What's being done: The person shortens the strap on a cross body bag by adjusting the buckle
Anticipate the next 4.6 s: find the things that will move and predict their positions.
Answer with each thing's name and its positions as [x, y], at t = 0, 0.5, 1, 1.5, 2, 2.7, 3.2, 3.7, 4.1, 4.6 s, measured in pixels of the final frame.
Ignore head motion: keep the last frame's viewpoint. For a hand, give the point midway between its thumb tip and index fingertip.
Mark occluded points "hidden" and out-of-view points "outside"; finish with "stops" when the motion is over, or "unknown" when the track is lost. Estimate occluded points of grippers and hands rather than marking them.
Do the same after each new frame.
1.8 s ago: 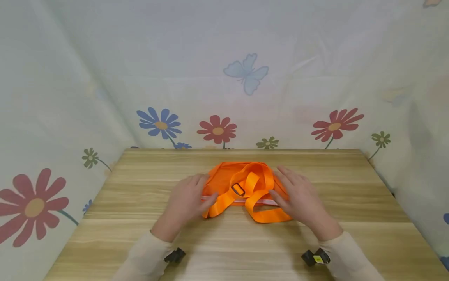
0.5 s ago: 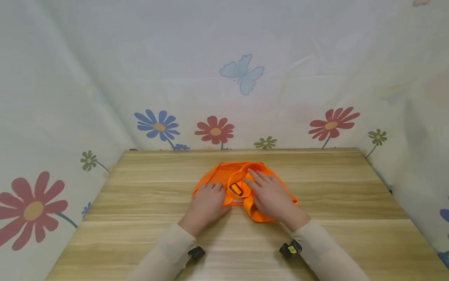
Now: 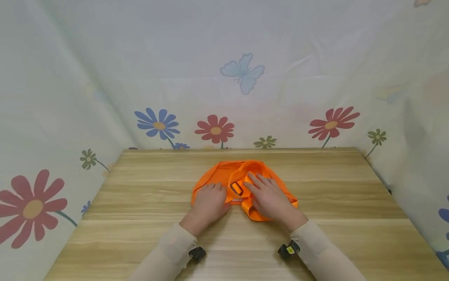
left hand: [222, 197] [223, 192] [225, 190] [226, 185] [231, 187] [235, 189] [233, 190] stops
right hand: [243, 189] [245, 189] [248, 188] [242, 188] [235, 186] [236, 188] [241, 190] [242, 191] [238, 192] [233, 194]

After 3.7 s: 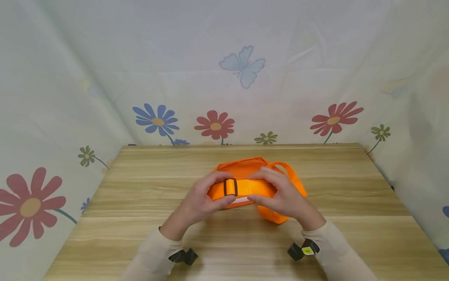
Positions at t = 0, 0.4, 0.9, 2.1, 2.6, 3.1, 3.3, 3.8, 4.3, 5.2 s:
right hand: [243, 189] [238, 190] [233, 193] [236, 192] [235, 193] [238, 194] [236, 194] [232, 196] [240, 192] [234, 195]

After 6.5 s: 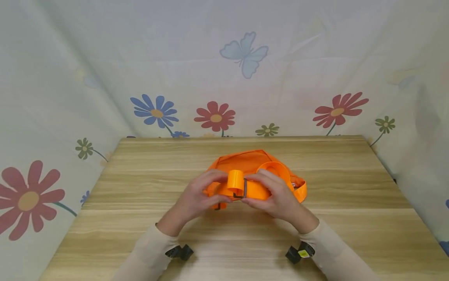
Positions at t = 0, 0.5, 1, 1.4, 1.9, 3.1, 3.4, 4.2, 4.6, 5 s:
left hand: [227, 189] [224, 191] [217, 189] [206, 190] [188, 190] [230, 191] stops
right hand: [238, 190] [239, 190] [244, 188] [248, 189] [249, 190] [245, 190] [250, 189] [244, 192] stops

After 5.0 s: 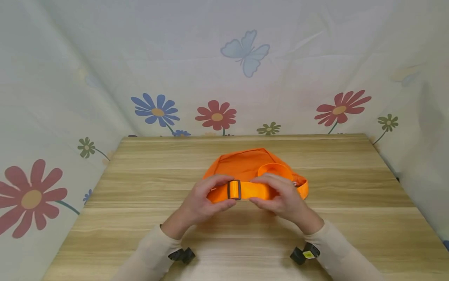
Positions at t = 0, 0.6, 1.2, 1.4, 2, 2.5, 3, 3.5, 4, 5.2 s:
right hand: [245, 190] [239, 190] [242, 194] [240, 193] [240, 192] [242, 191] [238, 196] [234, 196] [241, 193] [240, 195]

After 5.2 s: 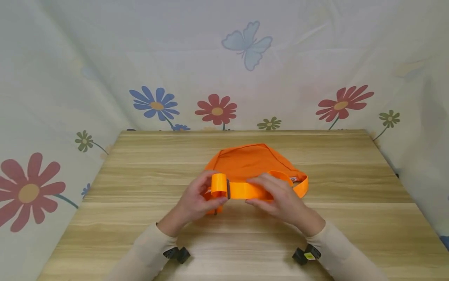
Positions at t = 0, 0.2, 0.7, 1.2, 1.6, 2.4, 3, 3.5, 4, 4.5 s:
left hand: [223, 187] [223, 188] [228, 189] [233, 194] [231, 201] [209, 195] [188, 197] [220, 192] [237, 190] [232, 189]
right hand: [241, 191] [238, 192] [234, 195] [234, 196] [240, 196] [247, 191] [248, 190] [244, 189] [244, 187] [253, 189]

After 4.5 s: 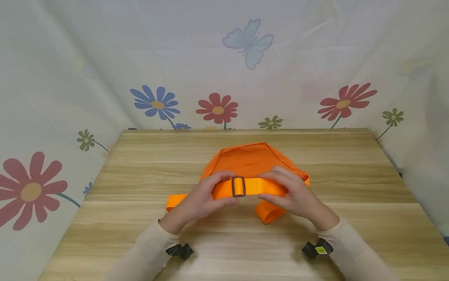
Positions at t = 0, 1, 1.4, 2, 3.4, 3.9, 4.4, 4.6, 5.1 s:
left hand: [233, 188] [236, 187] [229, 180] [229, 179] [234, 186] [229, 184] [234, 188] [233, 188] [230, 186]
right hand: [254, 188] [242, 191] [251, 188] [243, 190] [239, 193] [242, 192] [238, 192] [238, 192] [247, 191]

